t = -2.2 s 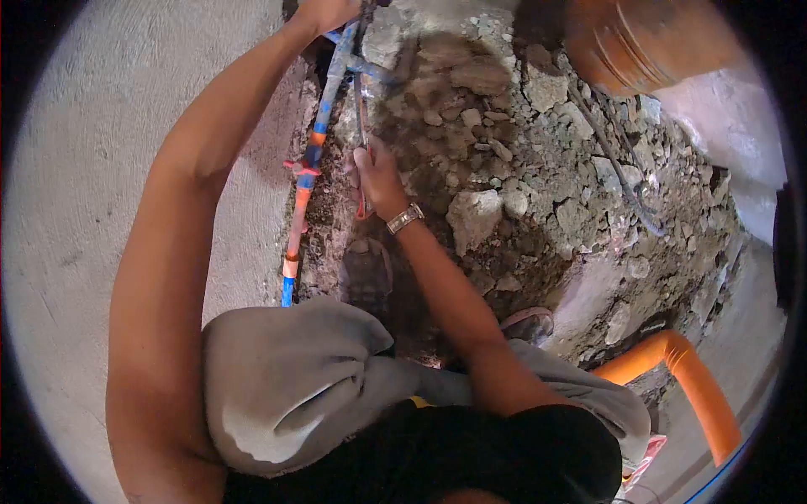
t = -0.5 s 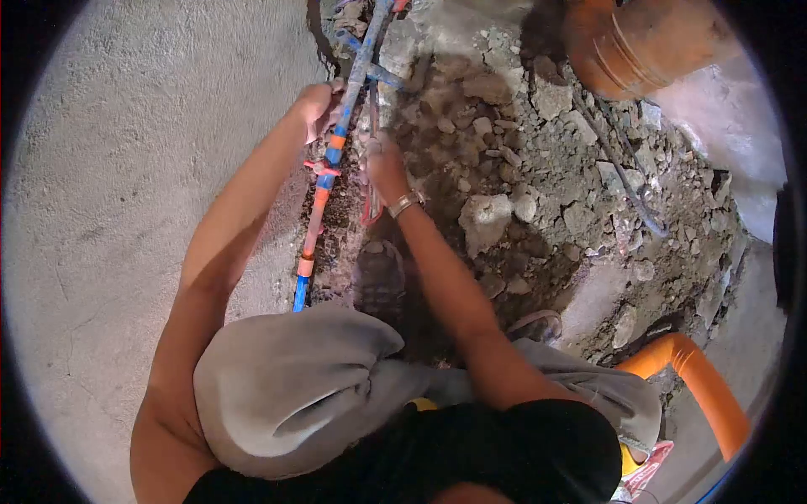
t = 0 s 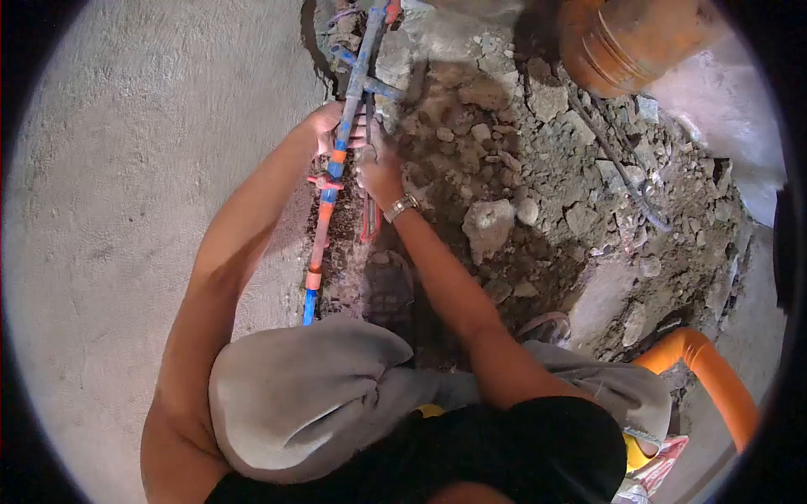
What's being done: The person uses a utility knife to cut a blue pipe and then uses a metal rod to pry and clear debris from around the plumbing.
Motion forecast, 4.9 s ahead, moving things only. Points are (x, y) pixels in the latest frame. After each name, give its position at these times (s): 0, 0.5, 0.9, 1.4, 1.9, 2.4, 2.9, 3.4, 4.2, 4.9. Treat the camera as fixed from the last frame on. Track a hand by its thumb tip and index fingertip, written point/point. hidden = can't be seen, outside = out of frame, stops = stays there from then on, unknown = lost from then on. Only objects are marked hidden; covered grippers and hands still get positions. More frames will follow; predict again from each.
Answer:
left hand: (359, 106)/(370, 110) (373, 107)/(382, 116) (367, 105)/(366, 115) (367, 103)/(371, 112) (320, 104)/(334, 104) (375, 204)/(386, 207) (373, 205)/(381, 209) (372, 206)/(378, 213) (375, 203)/(379, 209) (373, 218)/(373, 226)
right hand: (370, 150)/(378, 119) (367, 152)/(373, 121) (360, 146)/(366, 115) (362, 144)/(371, 110) (375, 141)/(379, 107) (369, 125)/(375, 103) (364, 125)/(370, 110) (366, 115)/(372, 100) (364, 113)/(373, 93) (363, 120)/(375, 95)

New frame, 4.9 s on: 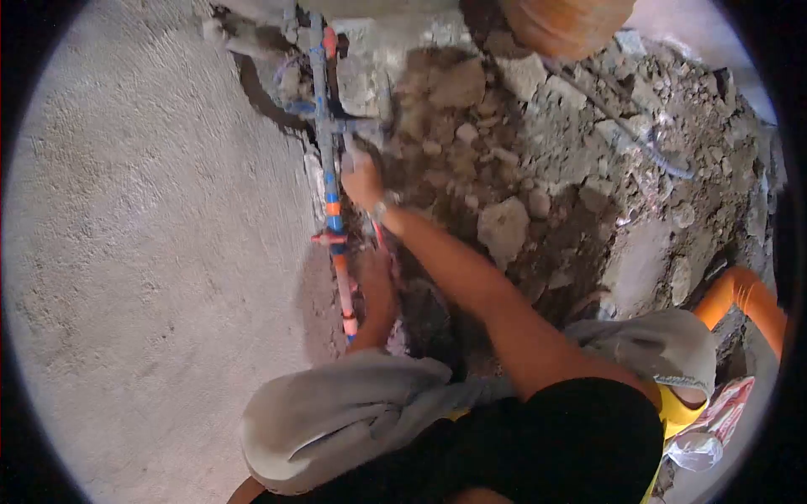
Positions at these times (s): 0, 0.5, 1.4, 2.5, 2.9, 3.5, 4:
left hand: (387, 255)/(390, 261) (383, 241)/(388, 248) (386, 234)/(393, 247) (378, 241)/(384, 252) (374, 232)/(384, 241) (380, 241)/(390, 252) (372, 233)/(384, 239)
right hand: (345, 164)/(348, 134) (344, 145)/(344, 133) stops

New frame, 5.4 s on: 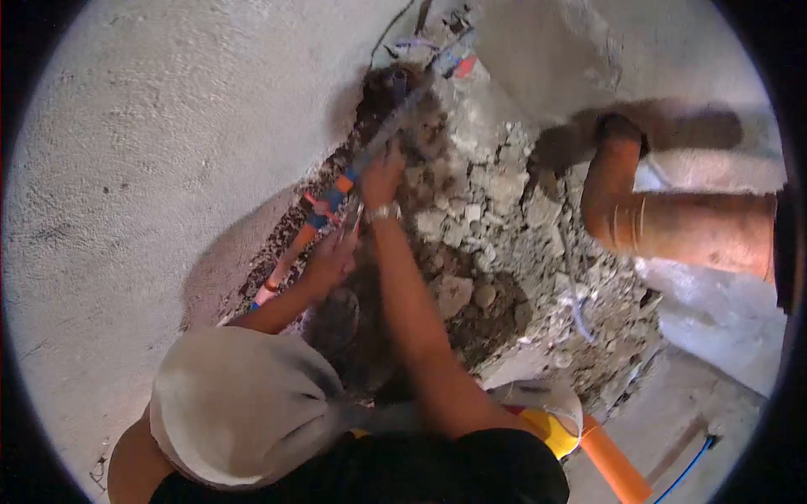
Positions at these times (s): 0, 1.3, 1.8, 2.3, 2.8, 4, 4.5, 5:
left hand: (352, 236)/(356, 247) (358, 233)/(360, 249) (362, 247)/(360, 260) (361, 230)/(360, 242) (365, 248)/(360, 252) (363, 238)/(358, 250) (359, 232)/(361, 243) (356, 246)/(357, 258)
right hand: (380, 154)/(385, 140) (386, 143)/(396, 131) (381, 159)/(398, 136) (382, 142)/(393, 127) (383, 144)/(387, 136) (387, 135)/(389, 127) (387, 138)/(392, 128) (386, 145)/(384, 141)

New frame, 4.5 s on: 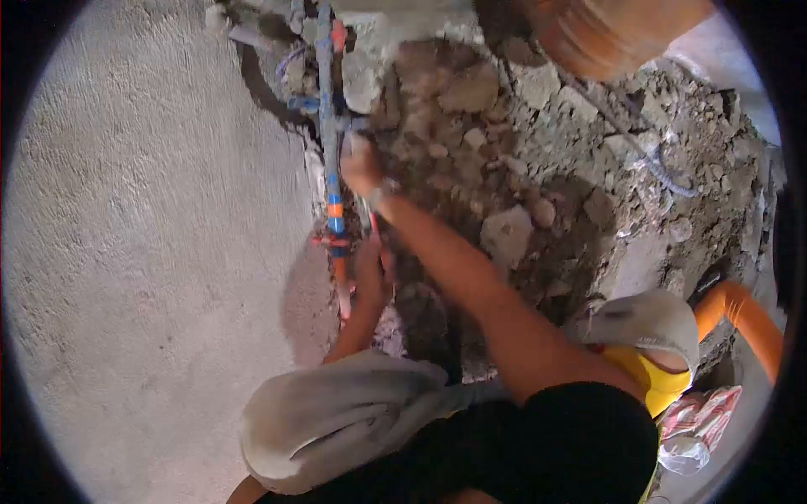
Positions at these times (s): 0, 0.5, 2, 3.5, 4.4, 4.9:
right hand: (345, 142)/(344, 129) (344, 150)/(342, 148) (347, 144)/(344, 132) (341, 149)/(340, 136) (343, 154)/(345, 138) (348, 157)/(349, 133)

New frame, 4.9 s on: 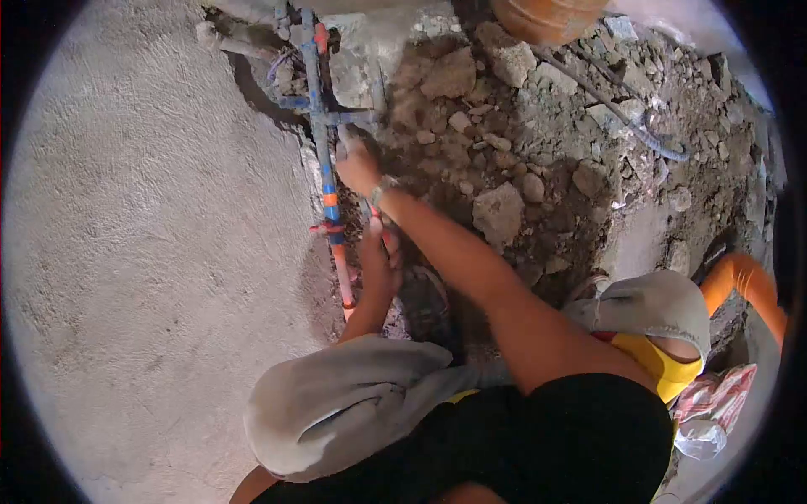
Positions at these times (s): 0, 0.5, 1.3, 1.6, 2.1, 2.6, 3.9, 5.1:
left hand: (377, 233)/(385, 236) (371, 223)/(383, 230) (369, 223)/(379, 235) (373, 227)/(382, 239) (365, 221)/(375, 235) (368, 225)/(379, 232) (375, 216)/(387, 227) (376, 221)/(378, 208)
right hand: (340, 149)/(340, 127) (334, 152)/(338, 121) (336, 153)/(336, 121) (339, 147)/(338, 131) (337, 153)/(341, 133) (365, 135)/(384, 138) (355, 174)/(351, 140) (366, 193)/(360, 164)

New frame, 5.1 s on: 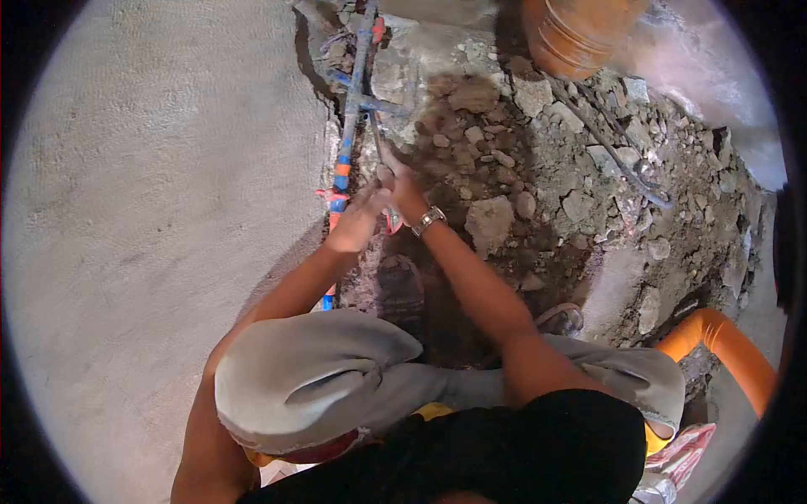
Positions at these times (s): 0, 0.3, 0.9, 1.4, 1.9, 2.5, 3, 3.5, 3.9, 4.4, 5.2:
left hand: (386, 190)/(387, 185) (394, 190)/(392, 192) (394, 193)/(394, 173) (394, 183)/(395, 169) (392, 181)/(398, 168) (394, 181)/(401, 170) (391, 175)/(399, 165) (376, 136)/(392, 133) (369, 131)/(385, 127) (375, 130)/(389, 127) (377, 124)/(390, 127)
right hand: (379, 171)/(380, 145) (380, 177)/(379, 153) (376, 187)/(386, 145) (381, 180)/(387, 144) (386, 180)/(388, 141) (384, 177)/(384, 145) (384, 174)/(384, 146) (389, 162)/(388, 138) (376, 164)/(378, 141) (377, 165)/(362, 140) (389, 168)/(391, 145)

